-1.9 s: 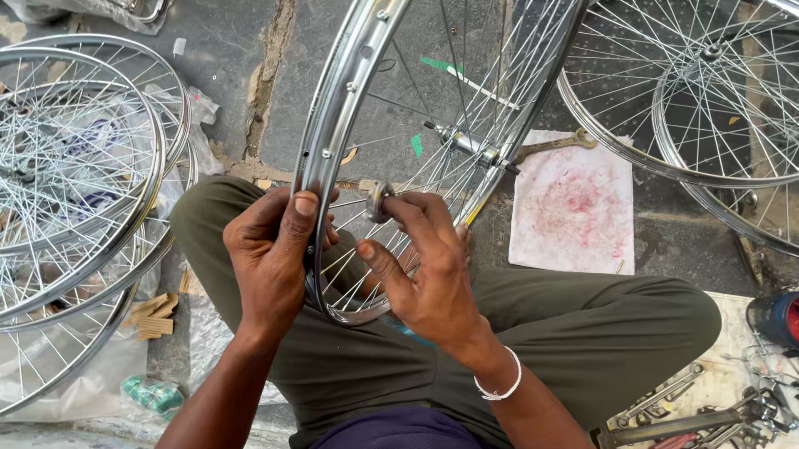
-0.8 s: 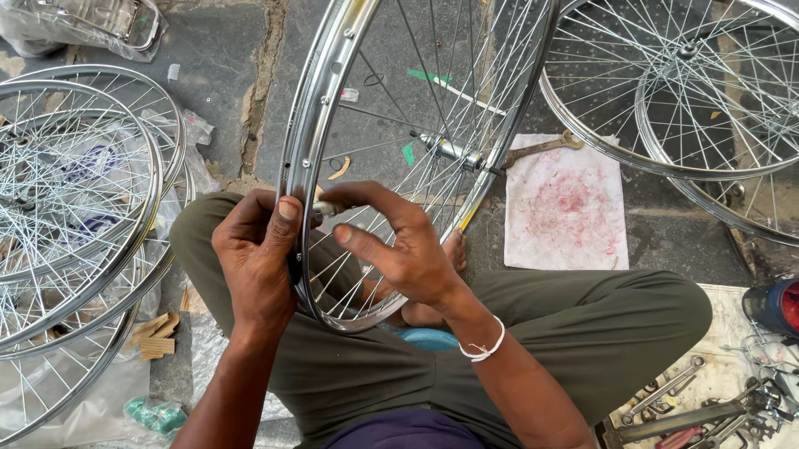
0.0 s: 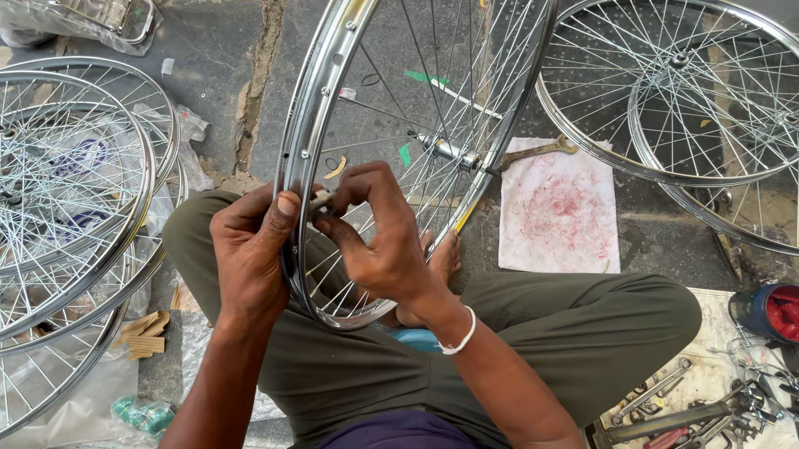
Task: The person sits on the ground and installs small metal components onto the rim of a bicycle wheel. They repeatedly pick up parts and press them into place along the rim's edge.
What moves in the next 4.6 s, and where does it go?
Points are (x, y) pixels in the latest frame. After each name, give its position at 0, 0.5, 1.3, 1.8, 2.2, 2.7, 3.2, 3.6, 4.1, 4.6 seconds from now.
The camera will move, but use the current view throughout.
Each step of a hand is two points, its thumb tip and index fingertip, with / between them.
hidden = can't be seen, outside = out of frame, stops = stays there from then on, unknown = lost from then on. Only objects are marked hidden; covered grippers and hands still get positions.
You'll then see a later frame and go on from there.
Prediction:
chrome spoked bicycle wheel: (448, 150) (439, 159) (434, 155) (428, 151) (413, 161) (382, 153) (360, 159) (364, 161) (359, 167) (415, 146)
small round metal spoke key: (321, 203) (319, 206) (328, 201) (323, 201) (325, 199) (327, 196) (332, 194) (336, 192) (341, 190) (339, 172)
left hand: (287, 202)/(307, 195) (289, 196)/(304, 190) (288, 192)/(305, 207) (287, 190)/(301, 198) (288, 188)/(307, 200) (287, 180)/(309, 186) (284, 180)/(323, 179) (296, 178)/(319, 186) (277, 173)/(297, 162) (288, 185)/(300, 177)
right hand: (333, 220)/(340, 185) (325, 220)/(336, 207) (322, 232)/(325, 192) (320, 224)/(325, 186) (315, 225)/(331, 179) (318, 218)/(335, 168) (323, 212)/(342, 170) (309, 224)/(314, 202) (330, 187)/(339, 165) (333, 198)/(337, 164)

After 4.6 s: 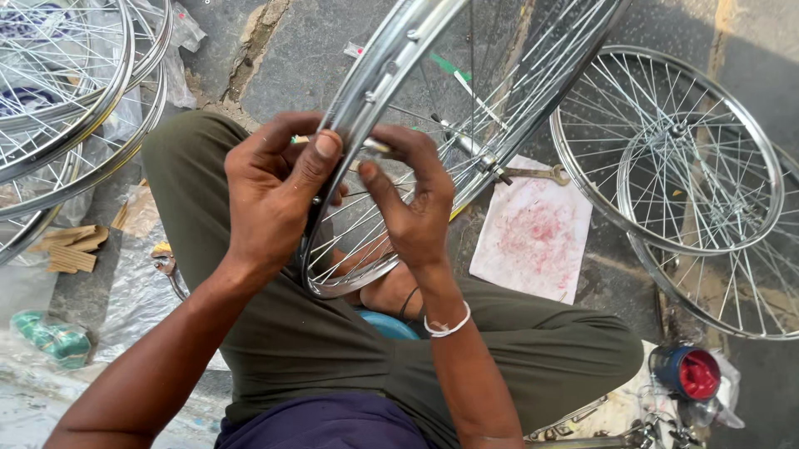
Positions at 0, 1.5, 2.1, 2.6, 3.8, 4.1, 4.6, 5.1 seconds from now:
chrome spoked bicycle wheel: (467, 145) (472, 153) (465, 158) (471, 151) (437, 142) (437, 137) (426, 133) (431, 124)
small round metal spoke key: (373, 147) (348, 170) (352, 171) (360, 161) (406, 150) (418, 140) (439, 122) (412, 117)
left hand: (330, 146)/(336, 141) (330, 140)/(342, 137) (334, 147)/(347, 146) (334, 138)/(343, 142) (360, 136)/(373, 140) (370, 143)/(382, 135) (376, 100)/(370, 150) (351, 113)/(343, 168)
right hand: (360, 172)/(372, 138) (332, 160)/(355, 140) (342, 168)/(359, 155) (341, 164)/(365, 155) (392, 168)/(404, 123) (388, 150)/(413, 149) (428, 145)/(449, 123) (403, 132)/(416, 124)

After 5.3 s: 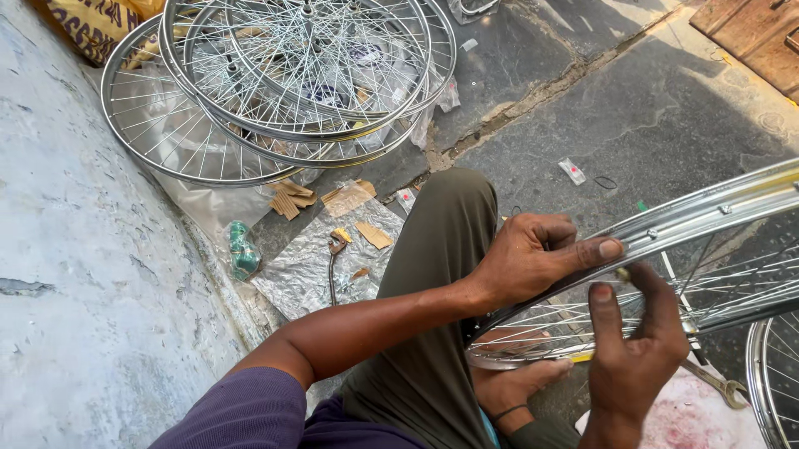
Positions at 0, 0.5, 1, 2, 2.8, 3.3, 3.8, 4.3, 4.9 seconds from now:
chrome spoked bicycle wheel: (672, 302) (649, 313) (657, 320) (672, 337) (674, 345) (675, 349) (674, 338) (692, 349) (686, 337)
small round metal spoke key: (619, 276) (573, 290) (565, 295) (586, 309) (580, 324) (577, 319) (573, 313) (595, 321) (554, 298)
left hand: (603, 256)/(555, 282) (574, 264)/(562, 268) (573, 267)/(558, 270) (588, 292)/(575, 293) (591, 292)/(579, 294) (584, 299)/(582, 310) (578, 289)/(565, 293) (594, 294)/(577, 304) (561, 279)/(544, 278)
right hand: (605, 293)/(622, 276) (560, 315)/(579, 287) (557, 291)/(590, 269) (569, 316)/(615, 301) (572, 317)/(600, 322) (551, 326)/(583, 324) (557, 325)/(580, 294) (561, 319)/(597, 318) (538, 320)/(560, 284)

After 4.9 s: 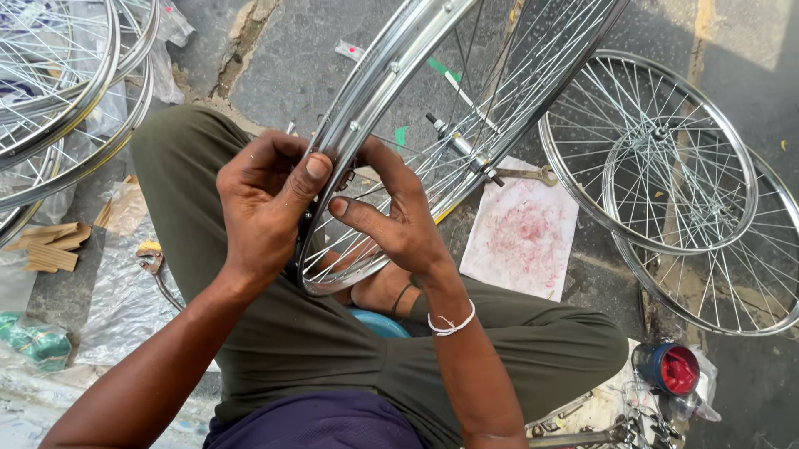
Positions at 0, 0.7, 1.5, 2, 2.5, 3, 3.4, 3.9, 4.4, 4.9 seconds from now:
chrome spoked bicycle wheel: (461, 146) (463, 155) (456, 148) (456, 146) (471, 153) (474, 154) (466, 155) (471, 149) (467, 159) (449, 161)
small round metal spoke key: (346, 177) (362, 190) (405, 177) (363, 189) (375, 192) (369, 195) (408, 164) (371, 168) (362, 182) (373, 180)
left hand: (322, 158)/(318, 165) (340, 172)/(353, 167) (350, 161)/(336, 196) (332, 172)/(341, 177) (349, 172)/(350, 185) (351, 170)/(358, 172) (360, 130)/(331, 170) (334, 163)/(337, 154) (347, 168)/(359, 163) (360, 116)/(346, 158)
right hand: (343, 208)/(344, 160) (348, 198)/(362, 192) (393, 194)/(412, 168) (339, 212)/(352, 178) (361, 203)/(385, 168) (369, 187)/(385, 171) (387, 180)/(416, 157) (357, 180)/(371, 168) (348, 190)/(372, 177) (361, 203)/(382, 192)

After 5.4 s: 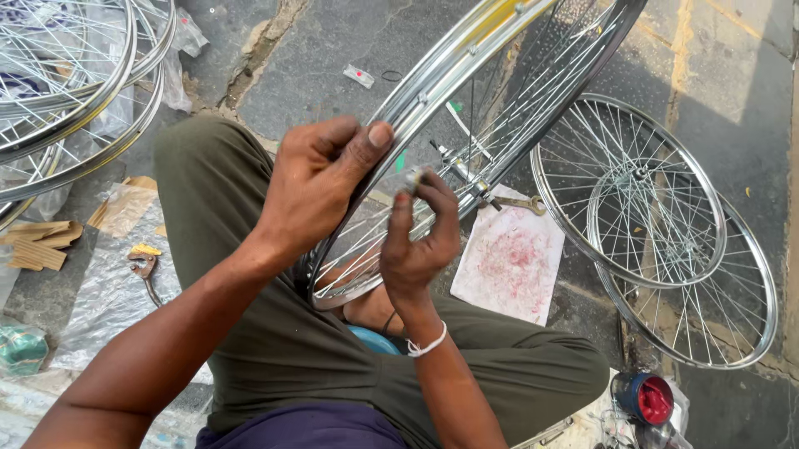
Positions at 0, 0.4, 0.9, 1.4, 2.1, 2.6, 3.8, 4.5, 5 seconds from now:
small round metal spoke key: (413, 182) (378, 193) (381, 191) (374, 194) (419, 178) (371, 180) (376, 195) (385, 198) (377, 199)
left hand: (383, 135)/(367, 174) (351, 177)/(347, 187) (347, 170)/(353, 182) (350, 177)/(360, 177) (371, 127)/(348, 167) (344, 174)/(340, 170) (347, 180)/(347, 177) (349, 173)/(340, 202) (353, 176)/(359, 177)
right hand: (400, 193)/(416, 182) (373, 223)/(375, 176) (371, 214)/(387, 178) (361, 211)/(390, 175) (399, 190)/(428, 172) (354, 194)/(364, 168) (363, 184)/(380, 170) (380, 217)/(399, 181) (372, 194)/(386, 179)

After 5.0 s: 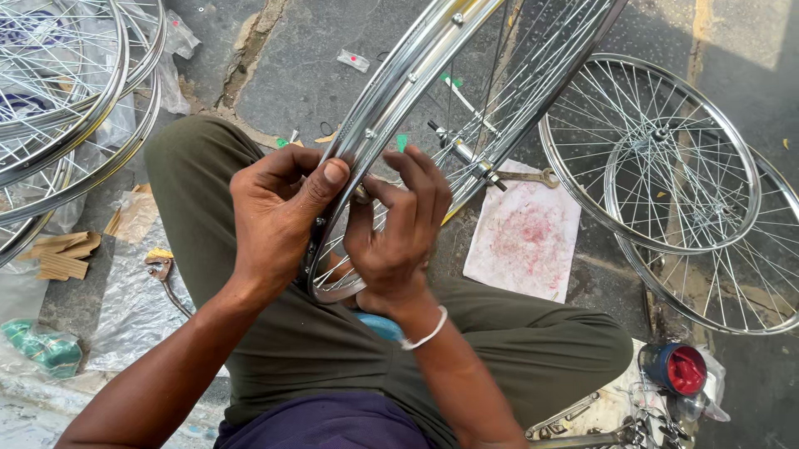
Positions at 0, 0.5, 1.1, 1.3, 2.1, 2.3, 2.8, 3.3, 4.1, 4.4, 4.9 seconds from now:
chrome spoked bicycle wheel: (463, 151) (468, 160) (465, 156) (468, 150) (467, 159) (464, 160) (479, 157) (470, 159) (455, 167) (446, 164) (462, 162)
small round metal spoke key: (362, 192) (371, 187) (366, 188) (361, 188) (364, 189) (394, 164) (372, 175) hidden hidden (436, 175) (394, 185)
left hand: (336, 171)/(345, 172) (344, 172)/(354, 177) (339, 175)/(351, 175) (339, 162)/(344, 171) (330, 136)/(343, 158) (352, 127)/(335, 169) (341, 160)/(339, 160) (351, 164)/(352, 164) (336, 147)/(373, 171) (383, 114)/(363, 165) (364, 165)/(360, 177)
right hand: (357, 187)/(368, 171) (347, 216)/(366, 190) (356, 213)/(377, 169) (361, 184)/(374, 166) (350, 212)/(372, 191) (377, 179)/(408, 150) (362, 169)/(377, 150) (366, 173)/(379, 160) (365, 208)/(388, 186) (418, 187)/(444, 167) (376, 177)/(390, 161)

